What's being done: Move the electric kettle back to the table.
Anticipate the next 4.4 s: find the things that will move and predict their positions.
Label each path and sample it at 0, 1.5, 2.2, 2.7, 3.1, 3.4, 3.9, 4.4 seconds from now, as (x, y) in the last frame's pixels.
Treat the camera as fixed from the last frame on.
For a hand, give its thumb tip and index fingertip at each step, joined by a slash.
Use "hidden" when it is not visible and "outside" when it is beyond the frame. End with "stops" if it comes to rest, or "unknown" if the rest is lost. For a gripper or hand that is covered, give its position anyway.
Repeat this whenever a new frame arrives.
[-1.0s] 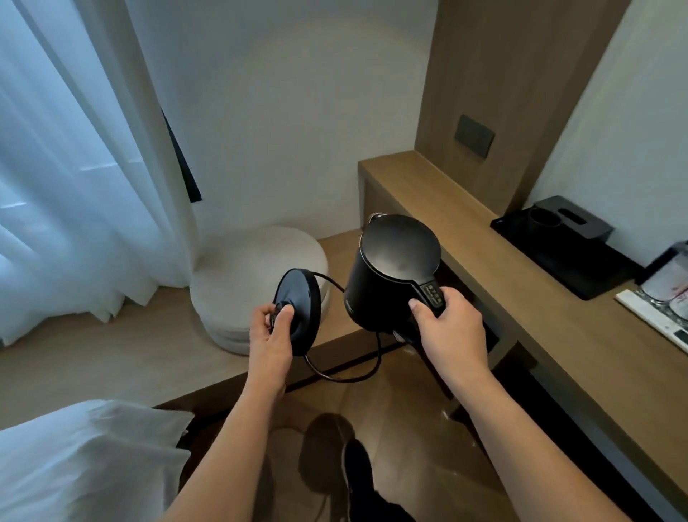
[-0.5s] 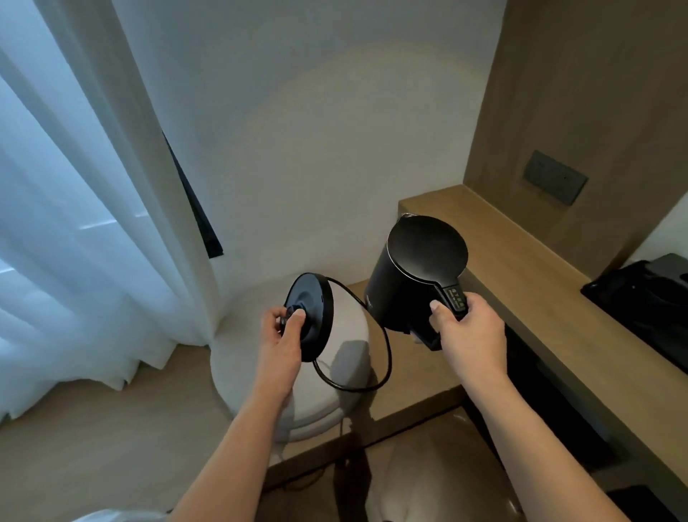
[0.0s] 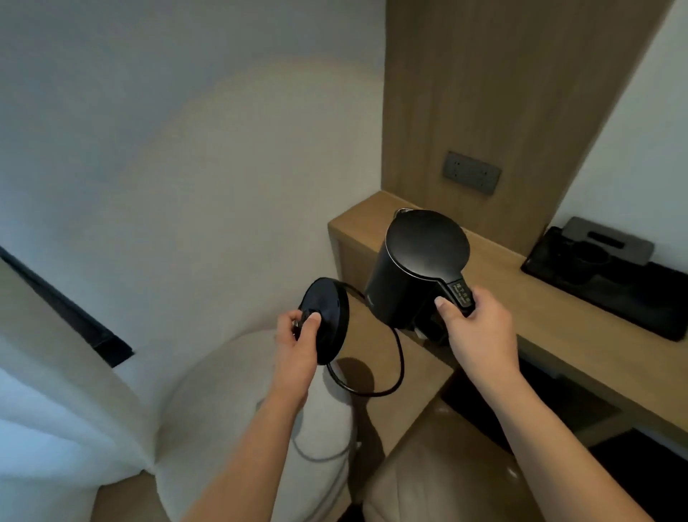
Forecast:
black electric kettle: (417, 270) outside outside outside outside outside outside outside
round black kettle base with cord: (325, 321) (628, 219) outside outside outside outside outside outside
left hand: (316, 314)/(315, 319) (583, 247)/(576, 247) outside outside outside outside outside outside
right hand: (442, 294)/(448, 293) outside outside outside outside outside outside outside

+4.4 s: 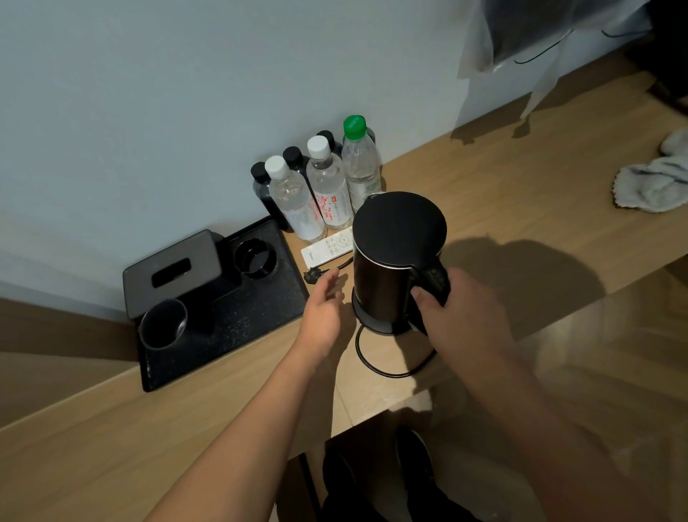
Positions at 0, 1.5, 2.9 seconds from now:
black electric kettle: (396, 258) (379, 271) (365, 258)
round black kettle base with cord: (384, 320) (376, 331) hidden
left hand: (336, 305)/(337, 272) (394, 330)/(356, 288) (367, 309)/(340, 282)
right hand: (416, 285)/(428, 284) (401, 306)/(413, 306) (399, 293)/(405, 263)

